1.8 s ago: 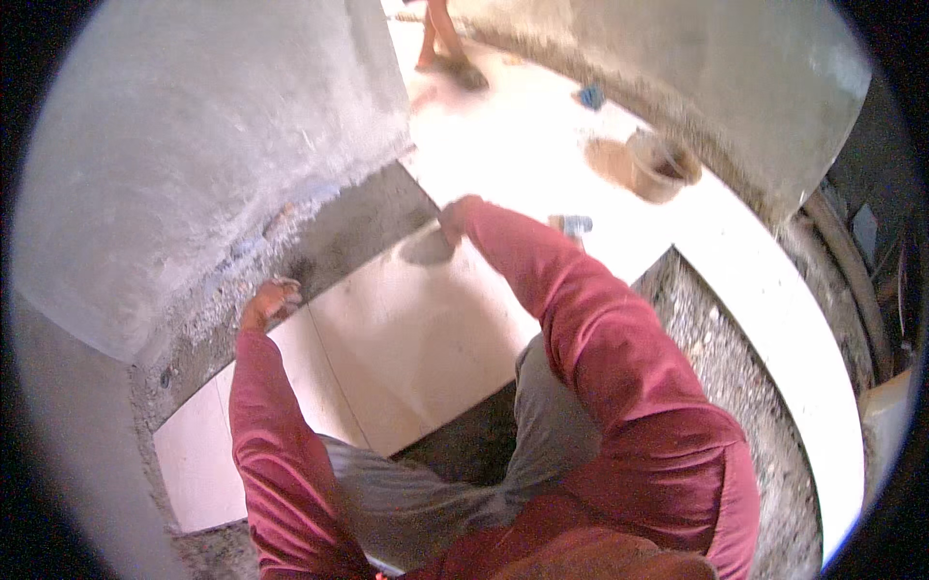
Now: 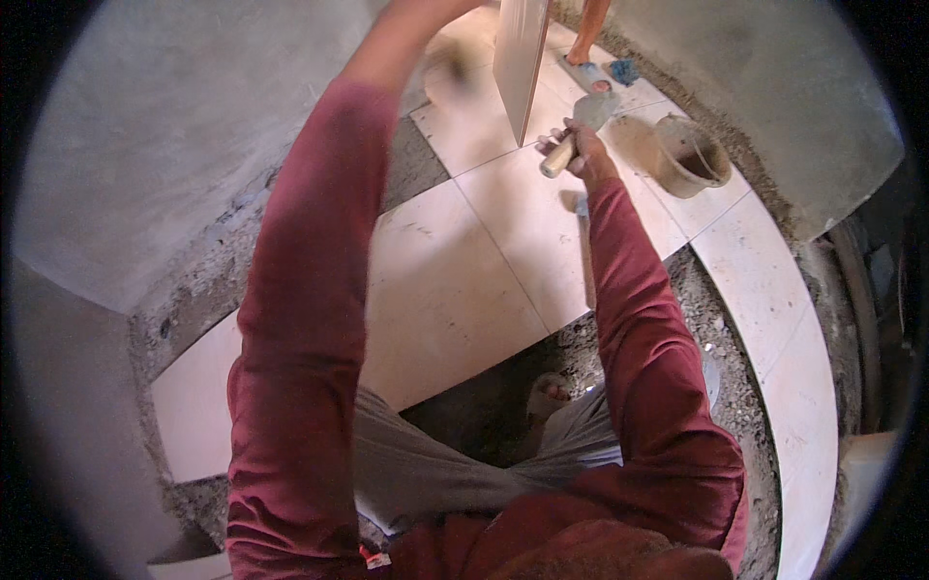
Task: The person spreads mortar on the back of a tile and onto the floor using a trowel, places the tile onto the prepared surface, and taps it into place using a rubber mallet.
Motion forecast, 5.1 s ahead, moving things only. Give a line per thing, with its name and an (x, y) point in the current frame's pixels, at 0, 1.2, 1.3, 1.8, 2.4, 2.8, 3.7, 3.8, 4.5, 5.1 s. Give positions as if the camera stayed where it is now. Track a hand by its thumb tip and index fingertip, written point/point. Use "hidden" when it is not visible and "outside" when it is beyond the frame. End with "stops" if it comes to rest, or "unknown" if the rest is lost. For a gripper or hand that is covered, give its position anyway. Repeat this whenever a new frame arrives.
steel trowel with wooden handle: (584, 125) (443, 163) (429, 178) (369, 252) (293, 297) (276, 301) (266, 351) (236, 390) (296, 568) (326, 570)
cream tile with terracotta back: (520, 58) (335, 240) (334, 275) (340, 362) (329, 394) (319, 398) (311, 396) (300, 404) stops
left hand: outside (267, 333)/(256, 310) (288, 362)/(279, 345) (338, 444)/(332, 431) (343, 463)/(337, 457) (341, 453)/(338, 447) (420, 542)/(429, 537) (421, 577)/(428, 576) (384, 556)/(375, 567) (383, 553)/(376, 565)
right hand: (568, 117)/(564, 124) (424, 198)/(429, 191) (420, 205)/(424, 199) (385, 279)/(386, 269) (317, 315)/(314, 299) (294, 314)/(291, 299) (289, 340)/(285, 325) (253, 379)/(245, 366) (288, 550)/(280, 554) (325, 558)/(315, 556)

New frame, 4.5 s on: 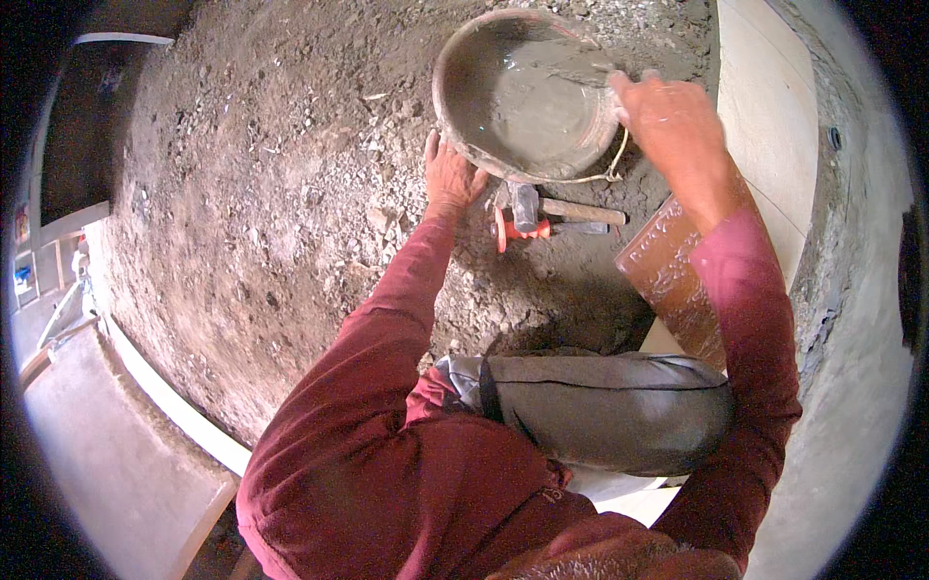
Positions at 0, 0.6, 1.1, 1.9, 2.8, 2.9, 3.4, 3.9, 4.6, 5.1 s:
steel trowel with wooden handle: (584, 77) (544, 114) (575, 138) (588, 120) (762, 316) (765, 322) (757, 313) (736, 247) (683, 283) (674, 280)
left hand: (490, 165)/(478, 132) (495, 169)/(480, 135) (489, 164)/(477, 135) (469, 167)/(460, 148) (472, 149)/(453, 123) (469, 150)/(453, 122) (474, 153)/(454, 128) (470, 156)/(454, 136) (471, 158)/(461, 134) (477, 152)/(454, 125)
right hand: (629, 112)/(629, 84) (573, 152)/(577, 121) (602, 158)/(592, 152) (638, 182)/(623, 167) (730, 329)/(741, 332) (736, 327)/(750, 329) (754, 332)/(742, 326) (739, 278)/(723, 273) (693, 321)/(703, 306) (659, 330)/(674, 323)

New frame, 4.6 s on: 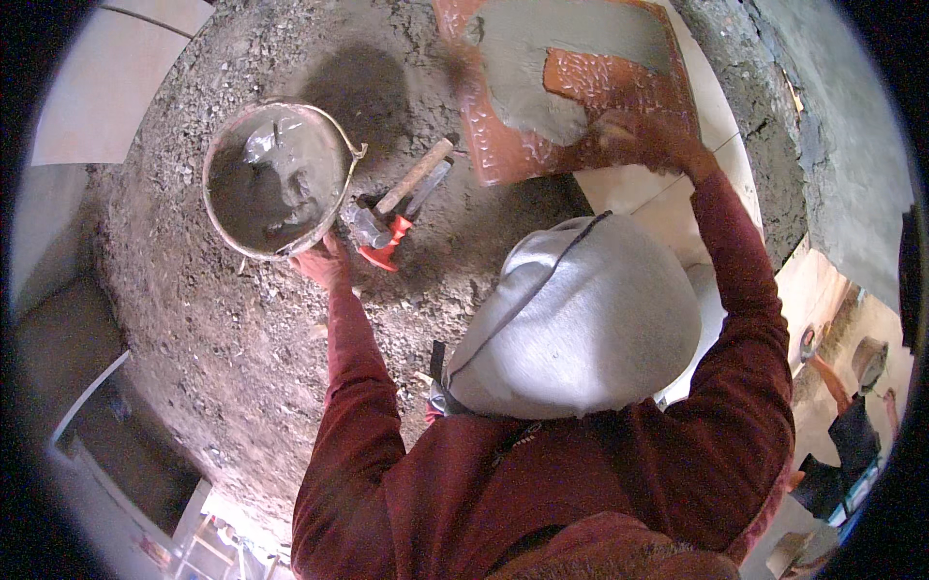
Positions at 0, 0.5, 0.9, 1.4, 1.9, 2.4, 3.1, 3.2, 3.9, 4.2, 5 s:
steel trowel with wooden handle: (563, 120) (549, 129) (662, 123) (674, 154) (534, 145) (669, 146) (642, 158) (676, 142) (645, 112) (519, 91) (530, 68)
left hand: (328, 231)/(307, 224) (324, 225)/(297, 225) (319, 225)/(291, 227) (320, 222)/(289, 224) (313, 230)/(282, 230) (320, 224)/(287, 228) (317, 226)/(288, 227) (321, 225)/(290, 225) (327, 224)/(297, 228) (326, 229)/(302, 231) (328, 234)/(309, 230)
right hand: (606, 139)/(606, 115) (587, 180)/(596, 158) (666, 159)/(676, 149) (672, 186)/(662, 190) (563, 203)/(574, 180) (665, 186)/(677, 169) (668, 193)/(666, 189) (675, 184)/(669, 182) (650, 137)/(640, 150) (554, 120)/(552, 113) (576, 72)/(578, 73)

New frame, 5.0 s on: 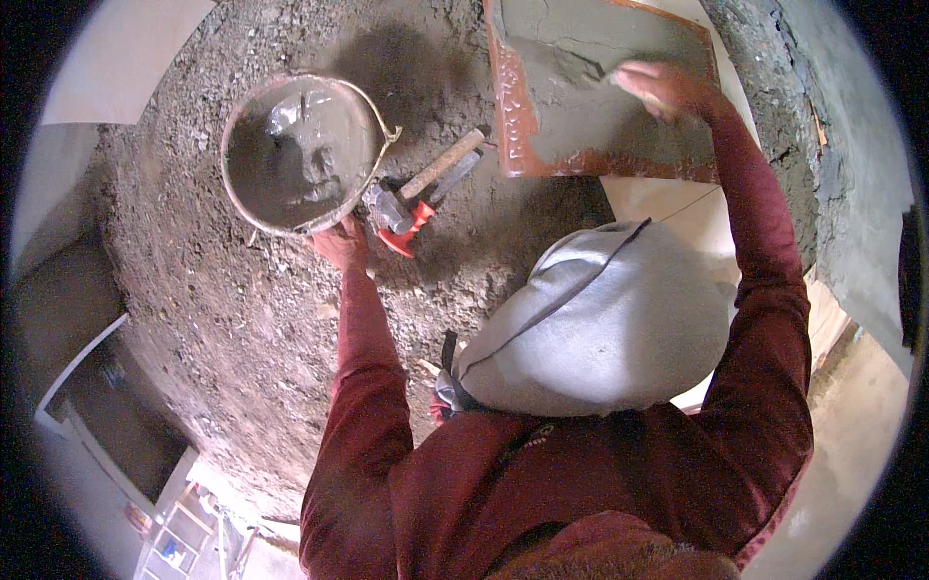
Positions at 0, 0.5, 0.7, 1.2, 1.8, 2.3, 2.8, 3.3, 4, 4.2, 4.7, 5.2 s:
steel trowel with wooden handle: (575, 68) (587, 171) (611, 162) (701, 202) (622, 184) (687, 198) (707, 104) (708, 80) (590, 77) (566, 142) (679, 103) (777, 169)
left hand: (348, 210)/(329, 203) (347, 204)/(323, 196) (347, 201)/(327, 196) (340, 197)/(310, 196) unknown
right hand: (622, 81)/(622, 80) (634, 202)/(628, 178) (651, 226)/(647, 191) (696, 235)/(704, 225) (633, 242)/(647, 222) (675, 242)/(684, 223) (700, 134)/(699, 129) (708, 102)/(700, 107) (613, 101)/(609, 91) (619, 180)/(615, 154) (663, 174)/(675, 156) (739, 228)/(748, 219)

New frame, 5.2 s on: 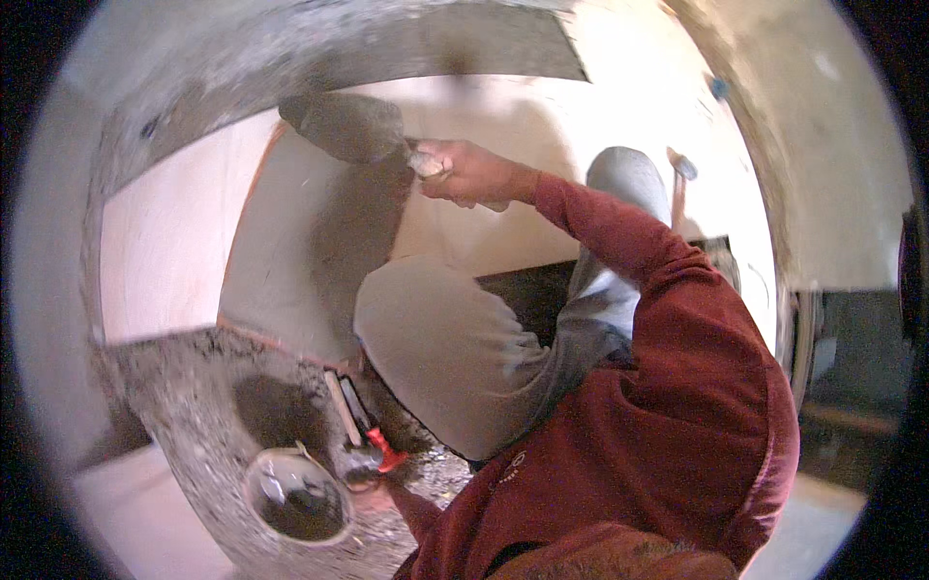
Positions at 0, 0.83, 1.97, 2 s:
steel trowel with wooden handle: (366, 133) (777, 267) (780, 313) (780, 313)
left hand: (333, 459)/(319, 469) (370, 373)/(360, 371) (325, 189)/(314, 202) (316, 190)/(306, 202)
right hand: (422, 190)/(421, 169) (785, 273)/(782, 272) (761, 320)/(757, 330) (760, 320)/(757, 329)

